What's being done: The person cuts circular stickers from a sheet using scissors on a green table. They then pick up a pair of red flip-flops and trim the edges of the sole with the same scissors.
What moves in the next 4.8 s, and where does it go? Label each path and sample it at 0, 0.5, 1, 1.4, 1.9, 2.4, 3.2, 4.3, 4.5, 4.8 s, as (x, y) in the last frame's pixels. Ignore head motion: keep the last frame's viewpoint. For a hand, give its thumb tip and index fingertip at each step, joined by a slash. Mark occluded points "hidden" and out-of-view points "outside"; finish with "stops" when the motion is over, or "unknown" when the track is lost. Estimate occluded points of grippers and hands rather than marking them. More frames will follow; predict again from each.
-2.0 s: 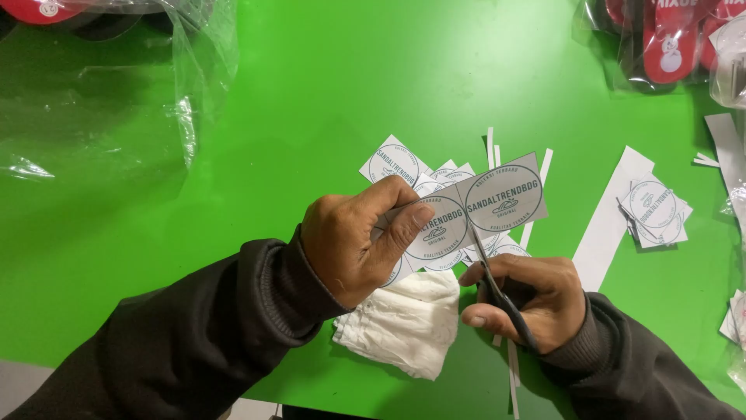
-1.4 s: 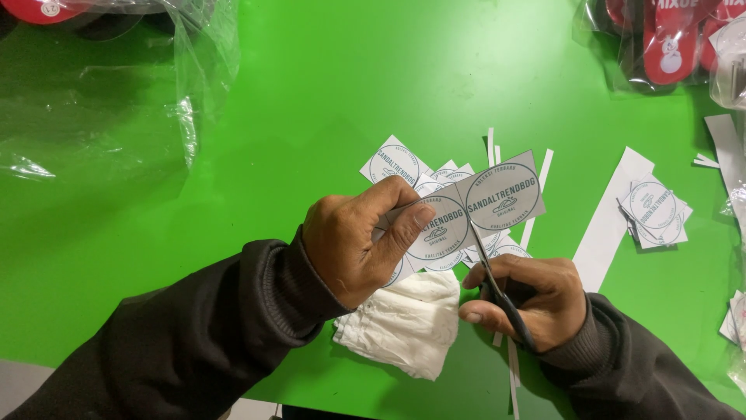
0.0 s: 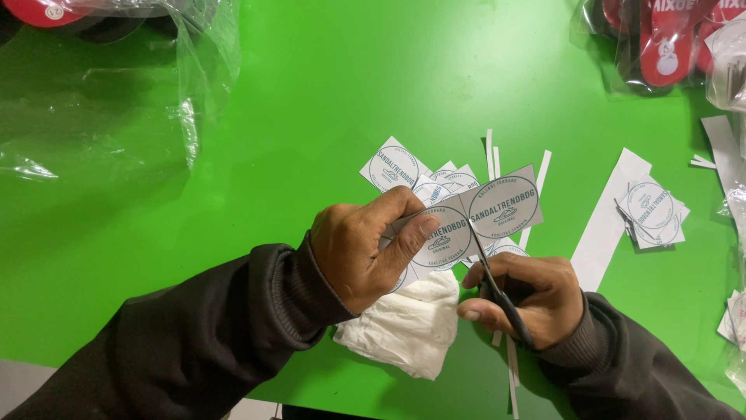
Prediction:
black-handled scissors: (498, 292) (498, 293) (498, 293) (498, 293) (499, 294) (499, 294) (500, 293) (556, 246) (543, 253) (497, 287)
short strip of printed stickers: (443, 236) (447, 244) (447, 244) (449, 249) (451, 254) (452, 255) (453, 255) (460, 240) (450, 218) (440, 185)
left hand: (432, 222)/(416, 229) (439, 234)/(420, 240) (439, 233)/(420, 239) (443, 238)/(426, 243) (445, 244)/(427, 246) (445, 243)/(426, 249) (445, 244)/(427, 249) (442, 244)/(433, 239) (431, 223)/(419, 232) (417, 203)/(400, 219)
right hand: (462, 313)/(468, 291) (464, 318)/(467, 288) (462, 312)/(469, 291) (466, 318)/(473, 285) (467, 315)/(485, 291) (467, 313)/(484, 291) (465, 315)/(478, 291) (518, 250)/(517, 250) (505, 269)/(500, 245) (466, 318)/(464, 280)

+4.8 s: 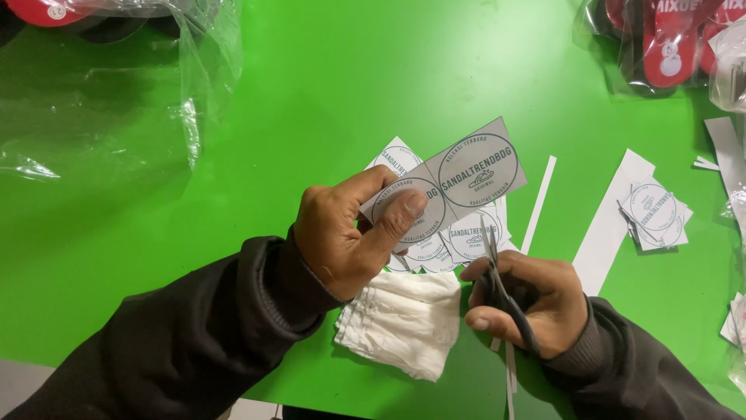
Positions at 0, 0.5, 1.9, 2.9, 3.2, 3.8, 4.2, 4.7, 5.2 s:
black-handled scissors: (499, 288) (494, 303) stops
short strip of printed stickers: (443, 187) (459, 222) (460, 222) (460, 223) (460, 223) (463, 231) stops
left hand: (419, 205)/(402, 220) (435, 232)/(405, 249) (437, 234)/(408, 248) (438, 234)/(408, 248) (436, 234)/(410, 246) (441, 241)/(412, 254) (443, 243)/(422, 250) (440, 234)/(417, 246) (439, 233)/(417, 244)
right hand: (468, 319)/(466, 281) (463, 333)/(460, 293) stops

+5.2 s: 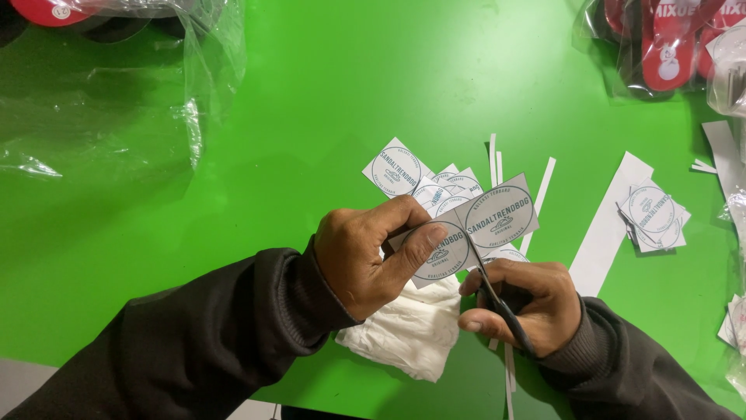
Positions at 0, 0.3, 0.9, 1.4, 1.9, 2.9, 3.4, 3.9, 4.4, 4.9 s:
short strip of printed stickers: (464, 231) (463, 231) (463, 232) (464, 237) (457, 251) (450, 259) (447, 263) stops
left hand: (441, 234)/(419, 245) (441, 235)/(418, 246) (440, 234)/(418, 245) (440, 236)/(420, 248) (445, 244)/(427, 251) stops
right hand: (462, 323)/(465, 296) (462, 323)/(465, 296) (461, 324)/(465, 299) (462, 326)/(466, 298) (463, 329)/(465, 298) (462, 333)/(465, 299) (463, 329)/(468, 302) (463, 329)/(467, 301) (464, 330)/(479, 305) (462, 326)/(474, 301)

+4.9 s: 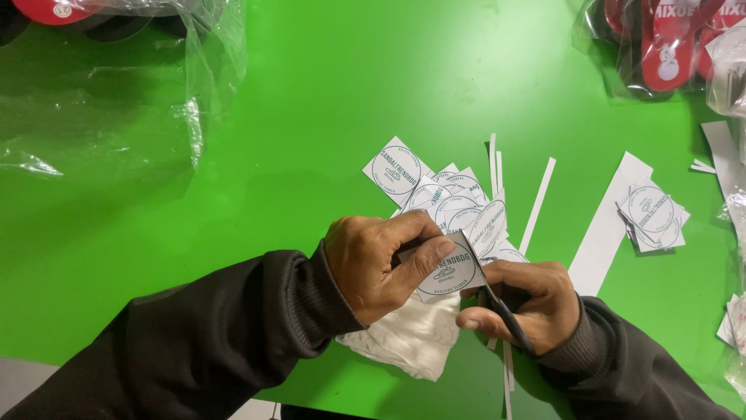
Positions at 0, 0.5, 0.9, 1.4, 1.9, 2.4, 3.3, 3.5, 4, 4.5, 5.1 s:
black-handled scissors: (495, 301) (501, 285) (516, 268) (528, 261) (528, 263) (527, 260) (522, 263) (522, 263) (524, 263) (522, 264) (517, 263)
short strip of printed stickers: (449, 266) (448, 277) (458, 254) (450, 214) stops
long strip of printed stickers: (396, 168) (396, 168) (396, 168) (396, 168) (404, 185) (405, 191) (400, 112) hidden (361, 135) (329, 131) hidden
pile of cut stickers: (450, 207) (450, 207) (450, 207) (450, 207) (450, 207) (450, 207) (408, 180) (417, 177) (400, 190) stops
left hand: (448, 244)/(433, 252) (457, 260)/(435, 260) (410, 201)/(415, 172) (390, 196)/(412, 142) (382, 194)/(393, 153) (380, 192)/(390, 174) (357, 117)/(365, 113) (404, 187)/(404, 182) (354, 131)/(363, 88) (286, 81)/(277, 75) (380, 153)/(391, 130)
right hand: (462, 325)/(474, 300) (469, 305)/(474, 279) (482, 272)/(488, 267) (491, 266)/(504, 238) (491, 267)/(500, 238) (492, 271)/(494, 240) (484, 269)/(492, 243) (486, 269)/(493, 243) (485, 269)/(493, 244) (484, 273)/(490, 246) (480, 278)/(484, 251)

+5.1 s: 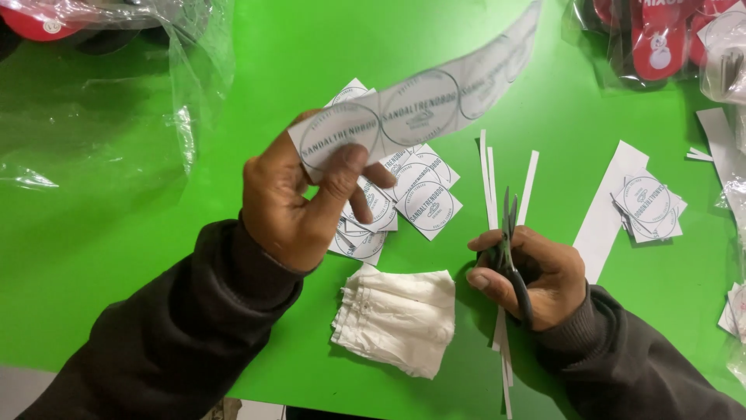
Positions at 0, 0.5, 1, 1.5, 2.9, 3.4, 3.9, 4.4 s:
black-handled scissors: (508, 259) (499, 281) (518, 261) (550, 235) (500, 283) (487, 296) stops
long strip of printed stickers: (420, 107) (487, 185) (470, 186) (498, 158) (424, 178) (432, 202) (436, 213) (437, 217)
left hand: (358, 155)/(370, 131) (428, 228)/(455, 201) (415, 227)/(415, 240) (388, 196)/(381, 212) (371, 176)/(383, 178) (403, 209)/(388, 217) (411, 211)/(395, 220) (414, 217)/(397, 226)
right hand: (472, 275)/(476, 248) (463, 304)/(471, 267) (488, 284)/(479, 246) (520, 250)/(507, 222) (468, 307)/(469, 267) (453, 325)/(455, 288) stops

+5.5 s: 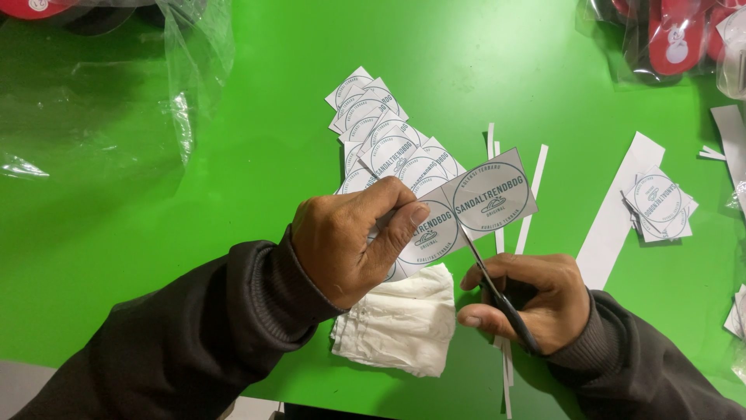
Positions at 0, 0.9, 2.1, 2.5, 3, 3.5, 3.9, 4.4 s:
long strip of printed stickers: (448, 215) (448, 221) (453, 228) (454, 237) (454, 238) (456, 243) stops
left hand: (422, 213)/(404, 221) (424, 219)/(408, 227) (427, 224)/(412, 231) (434, 233)/(416, 240) (434, 232)/(416, 239) (436, 236)/(418, 243) stops

